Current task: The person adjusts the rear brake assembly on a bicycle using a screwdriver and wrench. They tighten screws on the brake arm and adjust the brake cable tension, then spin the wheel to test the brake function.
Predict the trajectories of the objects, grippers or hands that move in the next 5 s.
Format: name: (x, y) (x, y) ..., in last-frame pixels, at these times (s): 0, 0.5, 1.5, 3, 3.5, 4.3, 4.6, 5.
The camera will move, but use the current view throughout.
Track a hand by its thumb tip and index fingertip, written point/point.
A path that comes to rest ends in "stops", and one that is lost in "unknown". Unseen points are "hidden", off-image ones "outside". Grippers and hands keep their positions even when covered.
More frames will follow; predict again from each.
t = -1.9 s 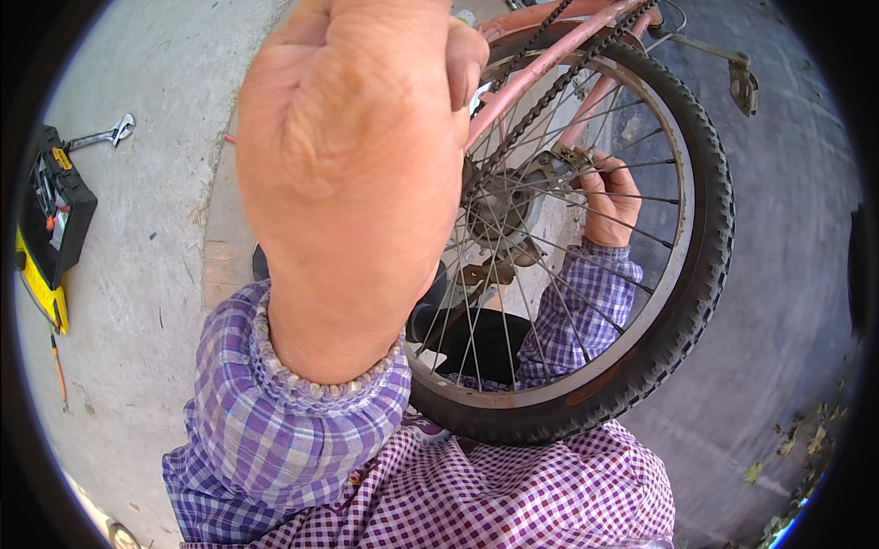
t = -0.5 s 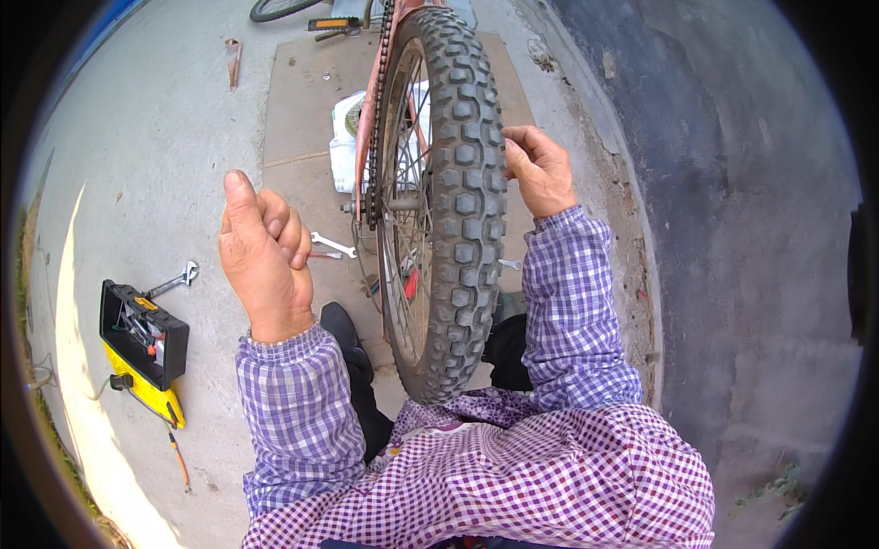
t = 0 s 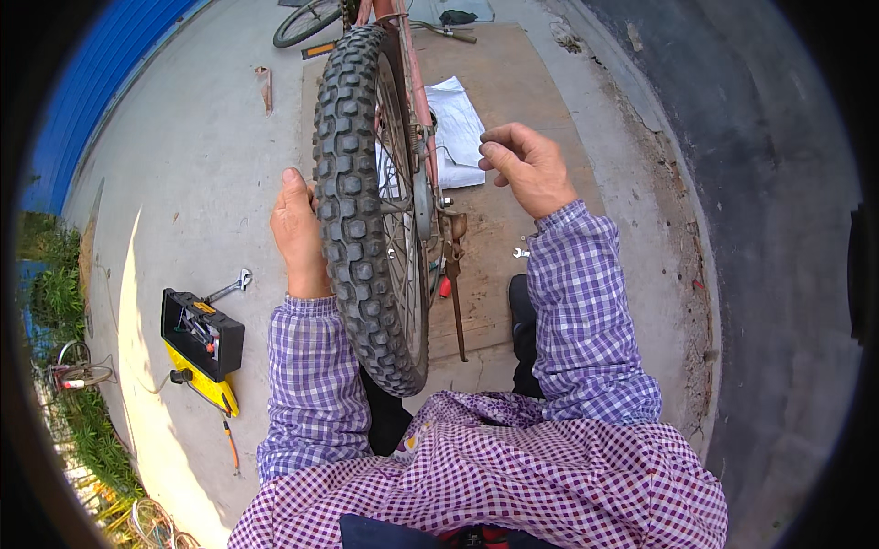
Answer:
small metal screw: (482, 147) (462, 150) (457, 122) (461, 114) (456, 118) (462, 120) (463, 118) hidden
left hand: (284, 178)/(315, 192) (323, 170)/(325, 151) (359, 131)/(350, 102) (447, 118)/(437, 89) (445, 121)/(434, 92) (454, 122)/(441, 94) (452, 119)/(440, 92) (445, 126)/(435, 98)
right hand: (486, 152)/(482, 146) (468, 145)/(466, 141) (468, 125)/(466, 122) (467, 117)/(465, 120) (469, 132)/(459, 123) (470, 129)/(468, 130) (472, 129)/(472, 128) (469, 143)/(467, 142)

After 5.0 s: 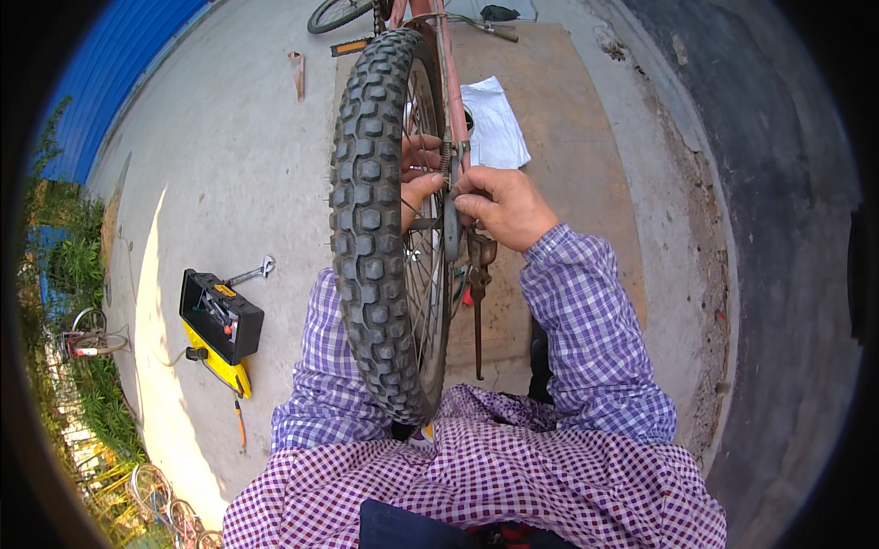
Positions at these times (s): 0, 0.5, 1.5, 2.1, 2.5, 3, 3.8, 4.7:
left hand: (439, 182)/(431, 147) (456, 198)/(446, 167) (460, 158)/(450, 134) (455, 206)/(443, 169) (457, 196)/(446, 161) (457, 201)/(445, 165) (453, 198)/(441, 166) (444, 198)/(432, 172)
right hand: (463, 202)/(463, 201) (477, 218)/(478, 219) (483, 176)/(484, 179) (474, 238)/(479, 231) (478, 225)/(484, 218) (481, 225)/(481, 211) (471, 211)/(472, 217) (473, 220)/(473, 196)

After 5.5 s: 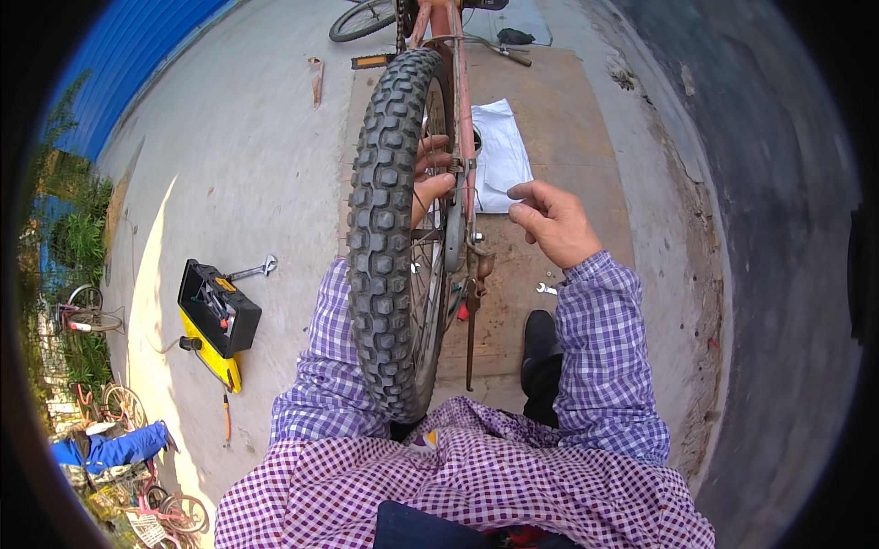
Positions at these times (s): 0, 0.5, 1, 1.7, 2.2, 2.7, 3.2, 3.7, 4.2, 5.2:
red-handled screwdriver: (464, 309) (464, 309) (464, 309) (464, 309) (464, 309) (501, 195) (446, 56) (472, 15) (496, 25) (520, 26)
small metal screw: (471, 165) (471, 165) (471, 165) (471, 165) (471, 165) (471, 165) (471, 165) (471, 165) (465, 95) (481, 96)
left hand: (452, 182)/(441, 141) (429, 195)/(420, 157) (443, 209)/(430, 175) (359, 129)/(365, 165) (362, 98)/(367, 117) (340, 104)/(347, 108) (323, 84)/(309, 97) (383, 48)/(395, 51) (406, 41)/(428, 46) (433, 27)/(453, 38)
right hand: (512, 210)/(511, 198) (506, 213)/(507, 204) (556, 214)/(556, 206) (506, 274)/(506, 270) (491, 236)/(493, 236) (488, 205)/(498, 205) (497, 75)/(503, 80) (518, 17)/(521, 28) (537, 29)/(540, 40) (554, 27)/(558, 41)

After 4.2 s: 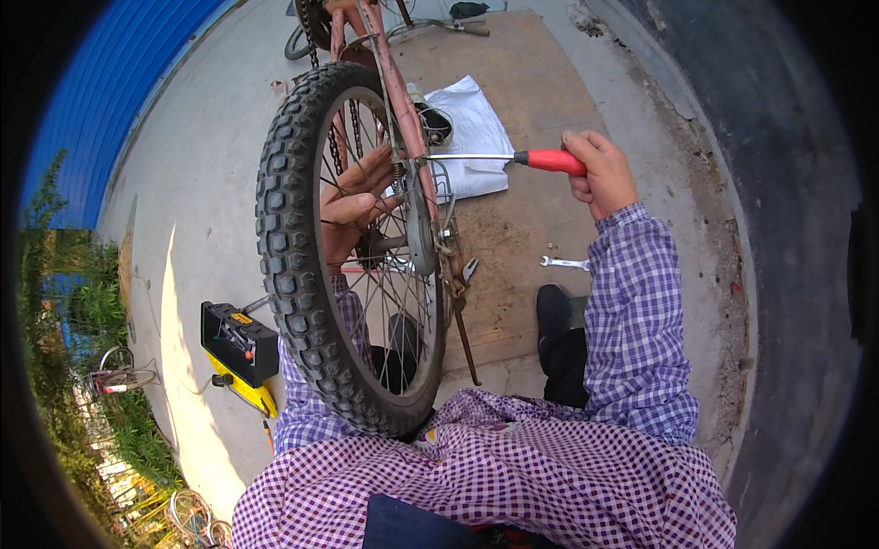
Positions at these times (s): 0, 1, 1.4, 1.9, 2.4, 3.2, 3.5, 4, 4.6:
red-handled screwdriver: (522, 158) (534, 146) (523, 156) (513, 162) (504, 170) (492, 172) (498, 176) (487, 175) (471, 189)
small metal screw: (422, 158) (452, 136) (431, 168) (412, 183) (391, 187) (374, 200) (380, 196) (369, 204) (358, 214)
left hand: (366, 199)/(385, 152) (407, 156)/(420, 123) (384, 206)/(399, 157) (358, 231)/(379, 174) (331, 229)/(354, 184) (313, 241)/(339, 201) (317, 238)/(343, 199) (305, 247)/(327, 211) (272, 272)/(294, 234)
right hand: (567, 133)/(568, 148) (583, 111)/(581, 128) (567, 123)/(573, 144) (556, 131)/(560, 147) (532, 136)/(535, 168) (511, 150)/(516, 163) (514, 152)/(519, 173) (496, 162)/(502, 165) (465, 184)/(471, 192)

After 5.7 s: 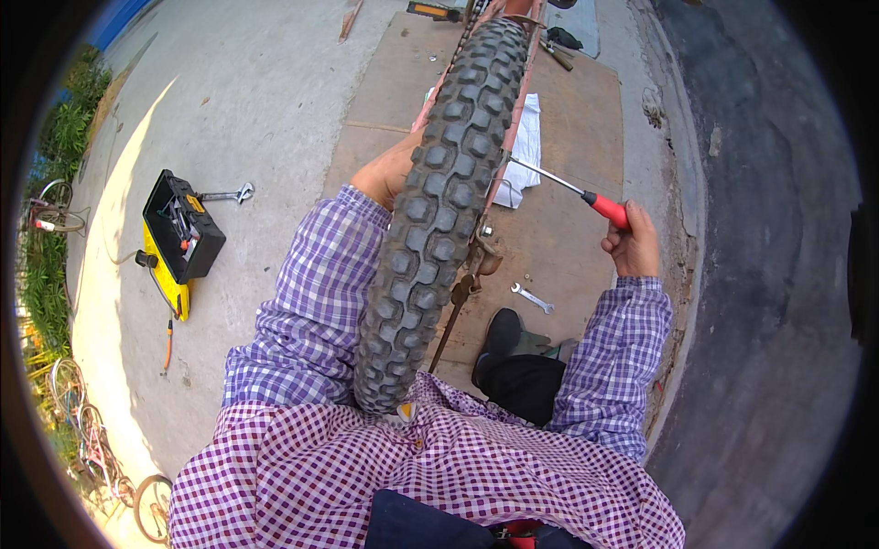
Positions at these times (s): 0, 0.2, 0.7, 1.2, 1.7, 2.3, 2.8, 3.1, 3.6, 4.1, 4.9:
red-handled screwdriver: (594, 193) (593, 193) (599, 188) (591, 198) (609, 190) (596, 206) (596, 203) (592, 204) (594, 205) (594, 205) (590, 211)
small metal screw: (516, 152) (513, 153) (523, 147) (513, 158) (546, 142) (532, 163) (532, 160) (522, 163) (525, 162) (524, 162) (522, 171)
left hand: (473, 147)/(484, 121) (476, 145)/(485, 120) (486, 142)/(494, 117) (478, 149)/(488, 121) (517, 137)/(522, 110) (480, 168)/(484, 142) (465, 163)/(473, 139) (460, 163)/(470, 138) (501, 153)/(509, 129) (493, 159)/(494, 125) (466, 161)/(476, 132)

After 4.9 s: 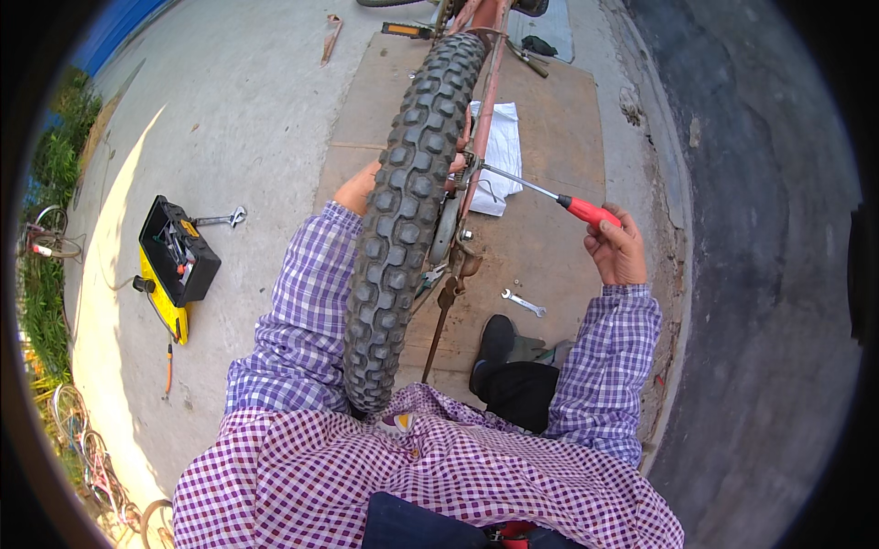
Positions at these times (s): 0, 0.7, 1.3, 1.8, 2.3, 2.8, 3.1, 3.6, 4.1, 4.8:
left hand: (429, 161)/(439, 135) (441, 159)/(452, 131) (451, 165)/(461, 138) (445, 173)/(456, 144) (449, 173)/(459, 145) (450, 175)/(460, 146) (446, 177)/(455, 146) (460, 165)/(467, 133) (435, 141)/(428, 105) (436, 139)/(447, 118)
right hand: (613, 209)/(601, 207) (600, 206)/(589, 212) (603, 210)/(594, 213) (602, 211)/(592, 216) (600, 212)/(591, 216) (611, 205)/(596, 218) (611, 211)/(593, 229) (626, 207)/(609, 226) (629, 207)/(612, 225) (624, 200)/(608, 216)

